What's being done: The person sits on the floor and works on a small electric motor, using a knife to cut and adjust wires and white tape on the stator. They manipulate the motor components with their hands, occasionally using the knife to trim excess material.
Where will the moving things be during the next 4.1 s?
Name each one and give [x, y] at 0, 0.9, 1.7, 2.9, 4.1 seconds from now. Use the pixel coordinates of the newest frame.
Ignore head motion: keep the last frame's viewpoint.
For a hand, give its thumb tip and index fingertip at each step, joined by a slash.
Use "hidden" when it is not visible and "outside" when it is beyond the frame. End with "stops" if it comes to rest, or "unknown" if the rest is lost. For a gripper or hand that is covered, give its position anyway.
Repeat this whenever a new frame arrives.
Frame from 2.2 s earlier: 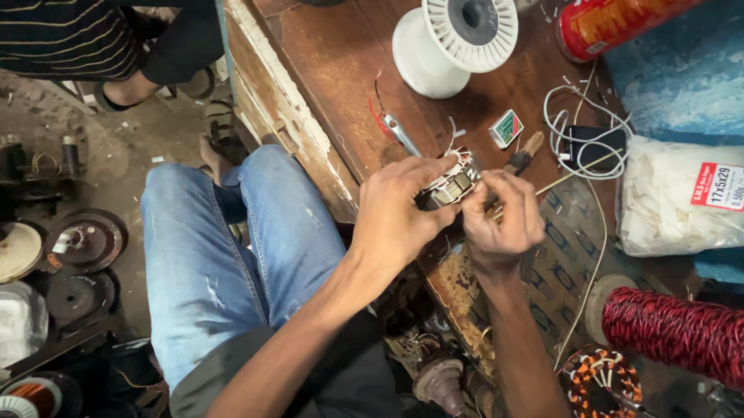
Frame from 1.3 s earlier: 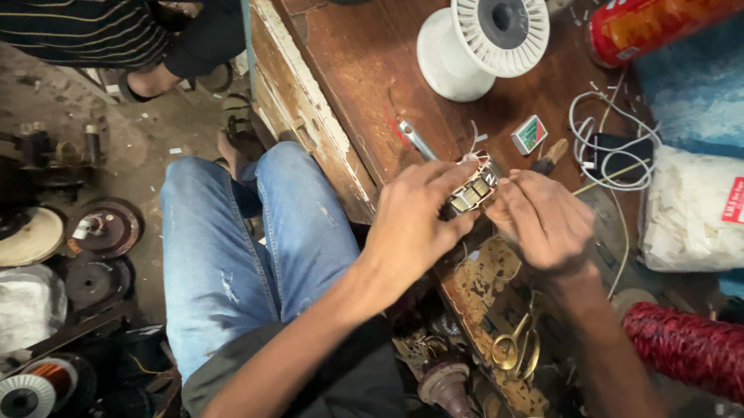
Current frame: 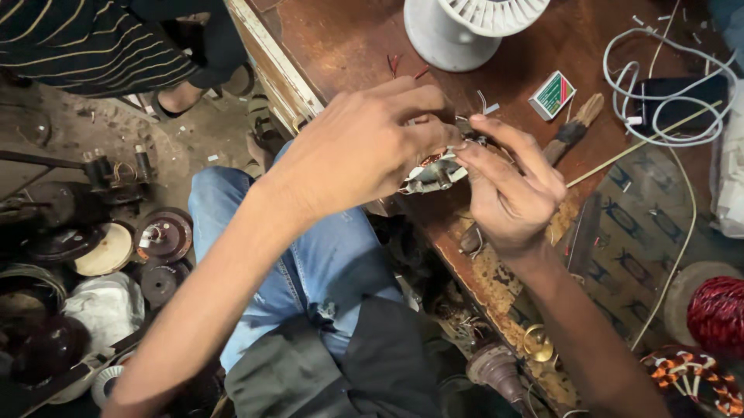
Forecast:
small white insulation paper piece: [456, 152] [460, 166] [467, 184] [445, 235] [434, 245]
left hand: [407, 160]/[440, 132] [447, 169]/[449, 154] [455, 194]/[461, 167] [425, 252]/[432, 227] [413, 255]/[414, 241]
right hand: [461, 151]/[466, 142] [464, 181]/[483, 151] [471, 195]/[480, 174] [452, 231]/[465, 219] [444, 255]/[464, 233]

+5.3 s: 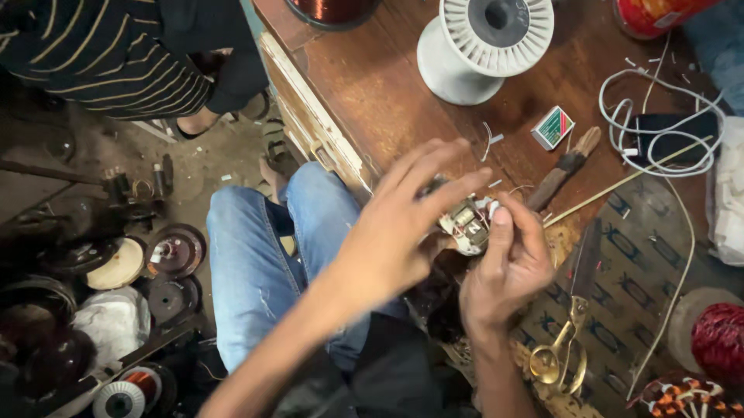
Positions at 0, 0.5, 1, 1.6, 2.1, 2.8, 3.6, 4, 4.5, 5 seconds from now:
small white insulation paper piece: [494, 209] [537, 212] [489, 225] [474, 225] [471, 218] stops
left hand: [440, 245]/[475, 177] [445, 222]/[465, 180] [447, 221]/[460, 177] [442, 218]/[458, 174] [435, 220]/[457, 176] [445, 214]/[459, 169] [447, 217]/[457, 173] [440, 222]/[456, 180] stops
right hand: [504, 212]/[505, 198] [533, 226]/[540, 200] [496, 224]/[504, 223] [482, 238]/[479, 226] [480, 243]/[472, 216] [472, 233]/[467, 208] [474, 216]/[472, 207] [481, 232]/[474, 211] [480, 224]/[470, 205] [478, 236]/[470, 215]

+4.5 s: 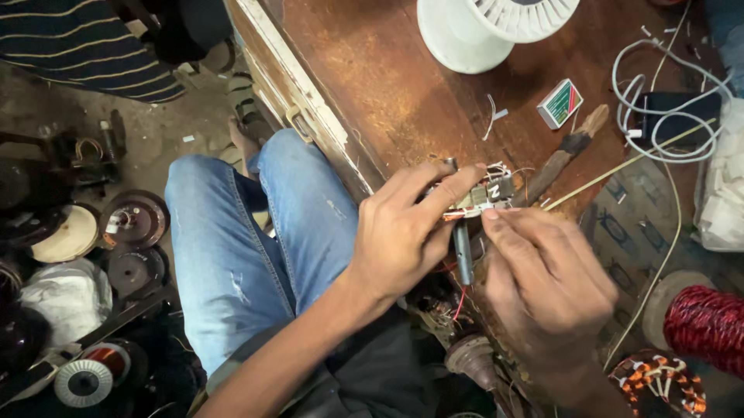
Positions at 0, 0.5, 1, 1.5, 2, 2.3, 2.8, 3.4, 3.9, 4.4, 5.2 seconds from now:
motor stator with metal shaft: [470, 195] [469, 197] [466, 201] [466, 204] [466, 201] [475, 205] [478, 206] stops
small white insulation paper piece: [487, 208] [486, 210] [483, 217] [483, 218] [485, 221] [489, 223] [498, 228] [492, 234] [496, 236] stops
left hand: [449, 218]/[471, 170] [448, 220]/[472, 171] [455, 226]/[475, 180] [447, 228]/[474, 181] [449, 217]/[470, 174] [452, 227]/[475, 184] [460, 229]/[487, 190] [464, 232]/[487, 193] [460, 237]/[491, 194] [467, 235]/[492, 194] [468, 239]/[494, 199]
right hand: [498, 224]/[491, 204] [494, 236]/[490, 215] [485, 237]/[489, 226] [491, 233]/[491, 224] [498, 240]/[515, 214] [491, 230]/[502, 226] [499, 231]/[514, 225] [497, 237]/[510, 236] [502, 240]/[516, 230] [500, 241]/[513, 239] [499, 242]/[512, 241]

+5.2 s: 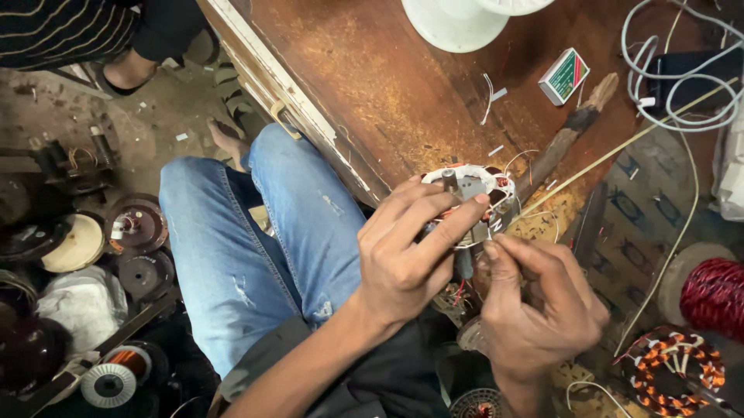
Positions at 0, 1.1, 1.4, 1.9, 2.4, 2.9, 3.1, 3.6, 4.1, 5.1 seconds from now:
left hand: [460, 236]/[482, 194] [464, 238]/[482, 200] [453, 235]/[477, 192] [453, 240]/[475, 193] [452, 239]/[475, 192] [450, 239]/[482, 199] [450, 239]/[481, 197] [450, 238]/[482, 196] [454, 235]/[481, 193] [447, 214]/[475, 176]
right hand: [494, 236]/[507, 235] [495, 245]/[506, 239] [495, 240]/[506, 233] [492, 240]/[501, 232] [493, 243]/[508, 229] [494, 235]/[503, 235] [492, 235]/[501, 236] [489, 230]/[500, 232] [485, 231]/[501, 228] [477, 218]/[500, 202]

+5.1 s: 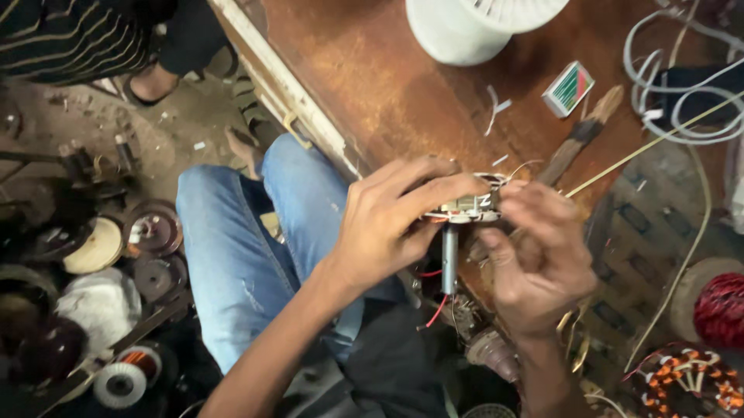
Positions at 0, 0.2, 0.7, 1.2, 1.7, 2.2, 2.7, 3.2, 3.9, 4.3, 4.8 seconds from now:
motor stator with metal shaft: [465, 200] [465, 199] [465, 200] [466, 199] [471, 194] [473, 192] [478, 199] [486, 193] [469, 211] [472, 202] [478, 208]
left hand: [449, 217]/[475, 180] [447, 212]/[473, 176] [445, 216]/[472, 181] [450, 217]/[476, 179] [446, 214]/[475, 175] [452, 212]/[479, 173] [454, 221]/[485, 181] [462, 220]/[494, 180] [459, 231]/[479, 203] [459, 227]/[480, 196] [449, 227]/[490, 195]
right hand: [479, 222]/[501, 206] [471, 226]/[501, 203] [474, 215]/[490, 205] [482, 216]/[491, 210] [482, 219]/[503, 175] [489, 215]/[499, 174] [490, 233]/[509, 167] [497, 215]/[507, 175] [476, 239]/[500, 205] [475, 233]/[497, 208] [485, 246]/[507, 194]

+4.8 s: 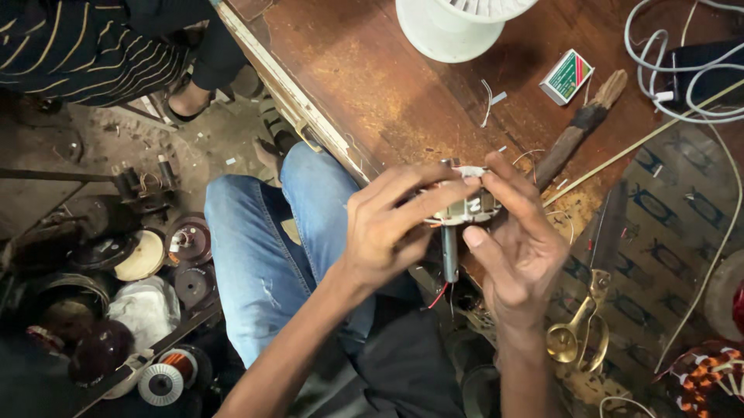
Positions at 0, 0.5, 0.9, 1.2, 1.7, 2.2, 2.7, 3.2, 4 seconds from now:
motor stator with metal shaft: [459, 199] [458, 196] [462, 199] [457, 201] [451, 204] [451, 195] [449, 193] [451, 187] [433, 233]
left hand: [435, 218]/[465, 184] [447, 213]/[461, 180] [446, 212]/[458, 174] [440, 220]/[448, 174] [432, 215]/[444, 188] [449, 227]/[422, 149] [430, 226]/[414, 173] [427, 222]/[399, 153] [436, 284]/[392, 210]
right hand: [470, 235]/[487, 183] [470, 219]/[484, 181] [475, 213]/[490, 176] [475, 209]/[492, 171] [459, 219]/[468, 185] [491, 217]/[506, 177] [505, 208]/[514, 165] [526, 196]/[524, 157] [525, 231]/[492, 196]

